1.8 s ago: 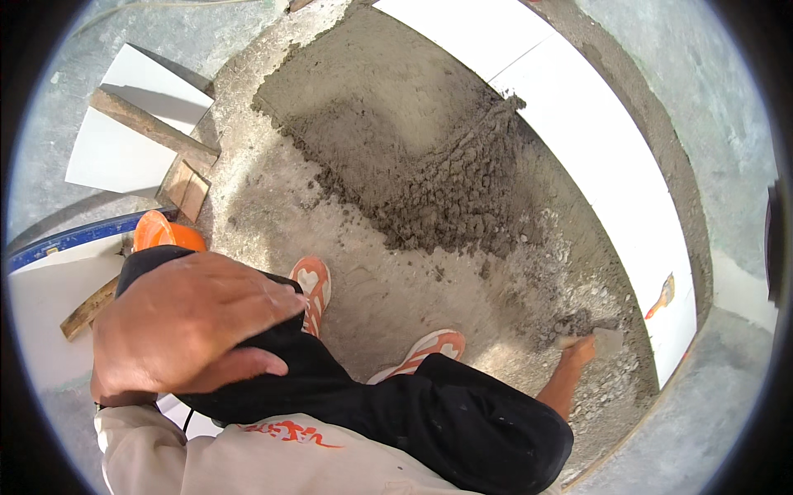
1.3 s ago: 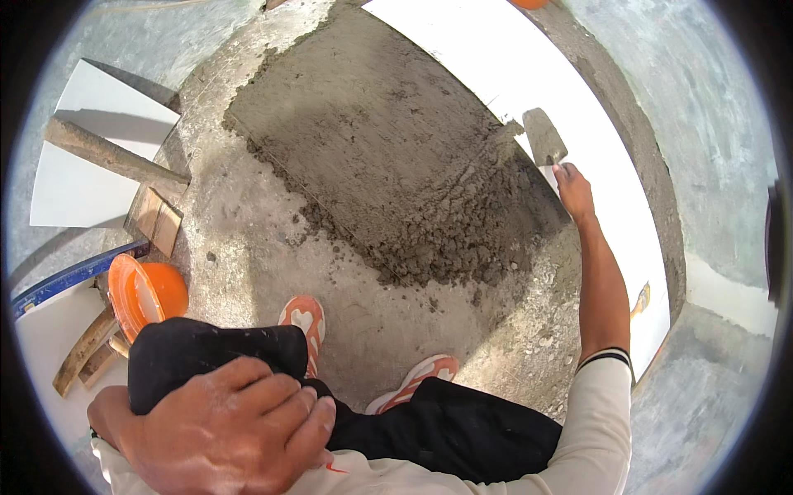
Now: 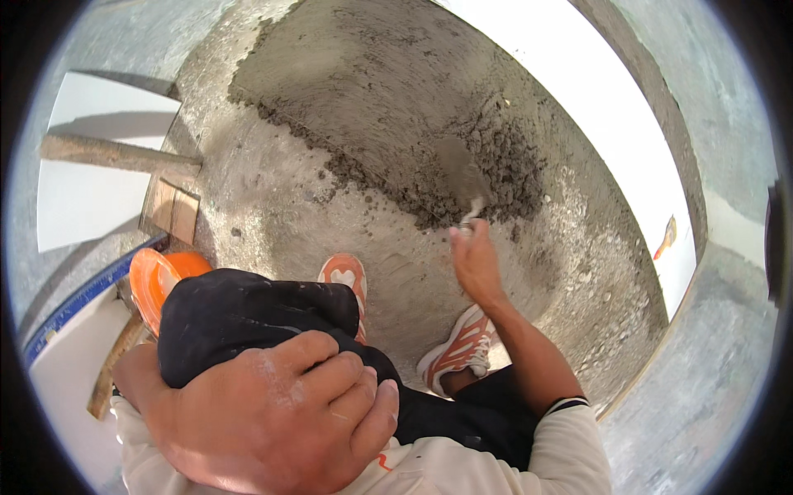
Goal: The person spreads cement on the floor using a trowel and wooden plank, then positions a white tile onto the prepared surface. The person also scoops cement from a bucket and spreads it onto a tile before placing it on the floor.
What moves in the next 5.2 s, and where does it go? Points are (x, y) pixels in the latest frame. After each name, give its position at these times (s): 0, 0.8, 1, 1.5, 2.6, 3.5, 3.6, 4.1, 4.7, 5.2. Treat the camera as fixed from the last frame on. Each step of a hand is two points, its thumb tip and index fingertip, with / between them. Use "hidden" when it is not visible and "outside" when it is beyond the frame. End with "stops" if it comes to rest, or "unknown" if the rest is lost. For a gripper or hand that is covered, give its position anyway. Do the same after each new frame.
steel trowel with wooden handle: (471, 196) (515, 135) (546, 155) (457, 147) (450, 250) (528, 158) (456, 161) (312, 81) (452, 159) (561, 177)
left hand: (369, 427)/(377, 398) (328, 437)/(352, 394) (313, 439)/(328, 403) (315, 455)/(287, 433) (293, 430)/(314, 400) (329, 440)/(329, 419) (314, 434)/(314, 412) (269, 417)/(269, 390) (261, 407)/(268, 379) (321, 441)/(333, 406)
right hand: (452, 230)/(468, 224) (510, 153)/(512, 158) (548, 154)/(542, 160) (465, 175)/(466, 180) (451, 285)/(460, 273) (519, 192)/(520, 189) (492, 180)/(499, 167) (330, 73)/(346, 60) (474, 158)/(491, 149) (576, 203)/(586, 202)

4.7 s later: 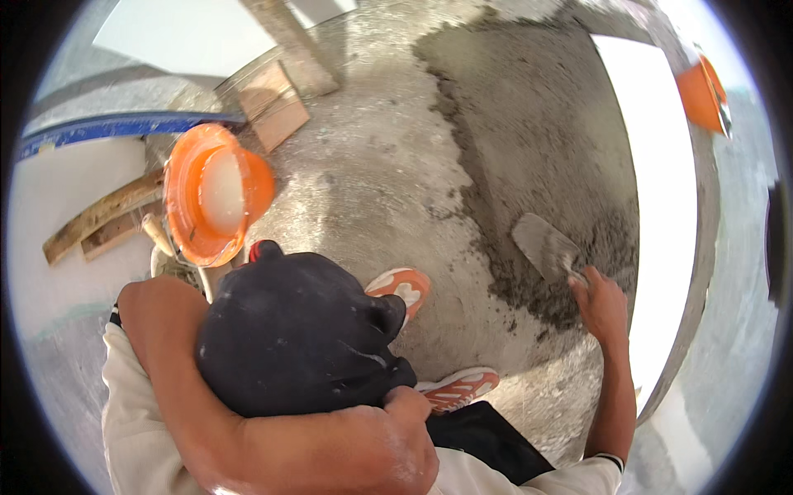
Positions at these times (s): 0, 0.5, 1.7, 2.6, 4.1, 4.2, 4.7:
steel trowel with wooden handle: (558, 260) (606, 315) (478, 74) (470, 81) (465, 74) (480, 73) (532, 141)
left hand: (374, 447)/(401, 426) (417, 482)/(451, 460) (422, 444)/(411, 427) (420, 429)/(410, 409) (386, 382)/(391, 366) (366, 389)/(367, 383) (384, 462)/(425, 437)
right hand: (575, 274)/(587, 271) (604, 341)/(609, 343) (487, 100)/(502, 97) (488, 87)/(487, 106) (474, 79)/(473, 98) (480, 81)/(479, 99) (519, 147)/(508, 158)

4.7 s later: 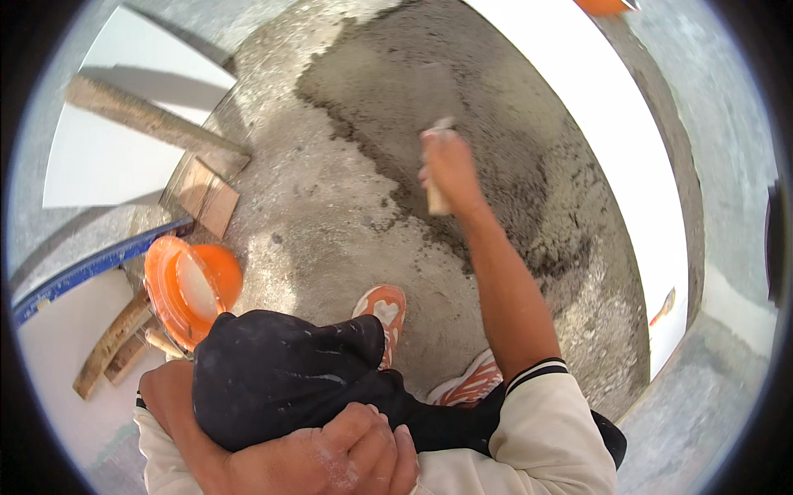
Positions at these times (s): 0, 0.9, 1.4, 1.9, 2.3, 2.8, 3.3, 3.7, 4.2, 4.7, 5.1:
steel trowel with wooden handle: (437, 121) (546, 258) (529, 233) (545, 218) (515, 225) (576, 198) (554, 155) (564, 154) (561, 178) (524, 193) (549, 192)
left hand: (369, 465)/(395, 434) (429, 474)/(440, 446) (420, 474)/(432, 448) (415, 471)/(429, 444) (419, 466)/(446, 438) (415, 467)/(444, 438) (411, 463)/(439, 437) (395, 464)/(430, 437) (394, 462)/(429, 438) (387, 464)/(419, 438) (395, 474)/(407, 447)
right hand: (427, 133)/(424, 147) (548, 275)/(539, 280) (525, 266)/(528, 261) (543, 243)/(547, 242) (522, 255)/(528, 251) (571, 213)/(563, 219) (566, 161)/(551, 158) (574, 159)/(560, 156) (566, 183)/(552, 191) (527, 202)/(517, 216) (551, 202)/(539, 210)

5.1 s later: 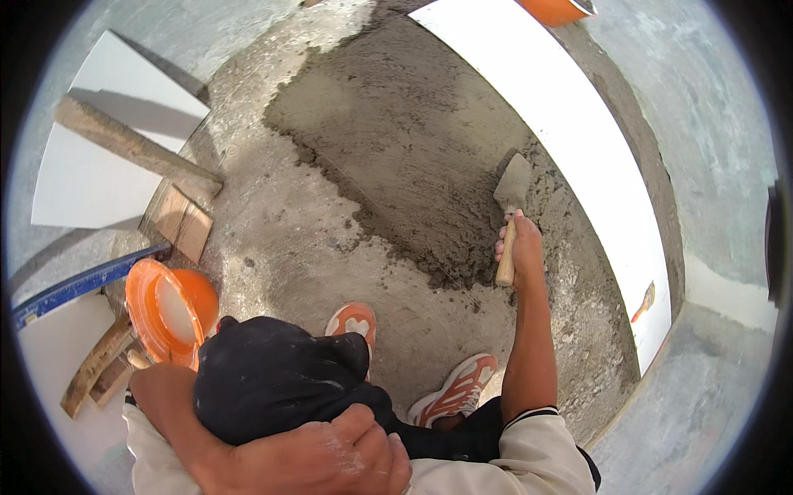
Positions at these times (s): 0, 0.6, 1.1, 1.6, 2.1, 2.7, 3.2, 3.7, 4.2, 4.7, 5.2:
steel trowel with wooden handle: (512, 203) (551, 248) (507, 208) (460, 145) (458, 140) (534, 196) (539, 213) (522, 222) (508, 206) (441, 125) (425, 93)
left hand: (367, 474)/(377, 447) (366, 461)/(387, 433) (371, 471)/(371, 451) (356, 461)/(360, 434) (340, 454)/(353, 423) (358, 462)/(383, 434) (345, 420)/(364, 398) (422, 103)/(420, 99) (427, 110)/(419, 108) (249, 173)/(242, 171) (390, 335)/(394, 320)
right hand: (514, 212)/(504, 222) (547, 258)/(548, 267) (513, 225)/(506, 233) (464, 165)/(472, 165) (470, 146)/(461, 161) (533, 205)/(526, 217) (544, 219)/(532, 229) (532, 237)/(517, 242) (520, 222)/(507, 227) (451, 139)/(454, 146) (453, 99)/(462, 96)

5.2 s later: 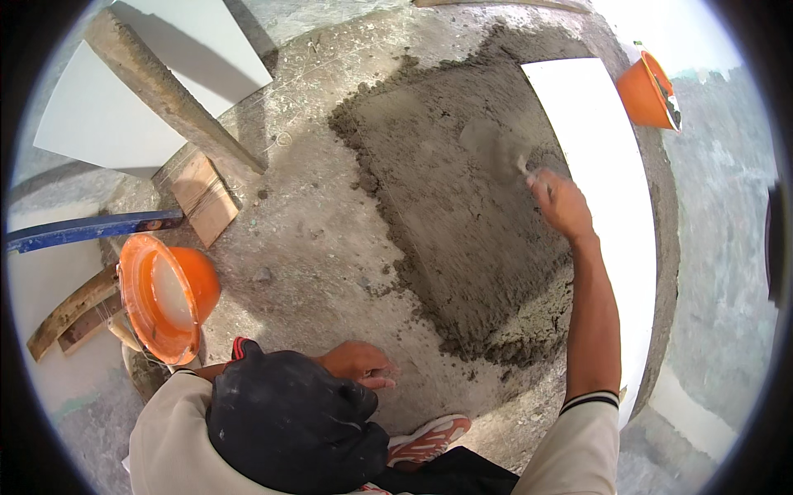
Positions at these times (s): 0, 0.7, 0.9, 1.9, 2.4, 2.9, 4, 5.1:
steel trowel with wooden handle: (508, 158) (517, 248) (500, 199) (537, 98) (571, 196) (584, 274) (553, 246) (485, 136)
right hand: (535, 179)/(541, 176) (532, 264)/(534, 278) (509, 229)/(518, 227) (557, 109)/(563, 117) (592, 212)/(597, 211) (599, 293)/(600, 288) (550, 266)/(557, 261) (483, 159)/(494, 149)

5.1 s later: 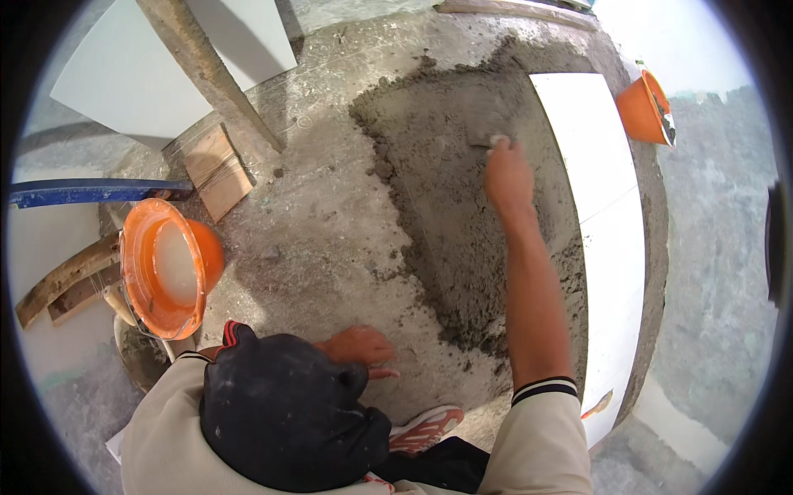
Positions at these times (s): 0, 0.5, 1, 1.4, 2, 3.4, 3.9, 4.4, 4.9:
steel trowel with wooden handle: (492, 132) (491, 216) (515, 233) (471, 216) (525, 276) (440, 203) (563, 296) (560, 306) (549, 361)
right hand: (488, 153)/(499, 145) (502, 237)/(512, 233) (517, 256)/(527, 252) (467, 254)/(484, 237) (522, 309)/(536, 297) (441, 230)/(455, 216) (549, 319)/(560, 314) (554, 330)/(565, 323) (532, 375)/(546, 376)

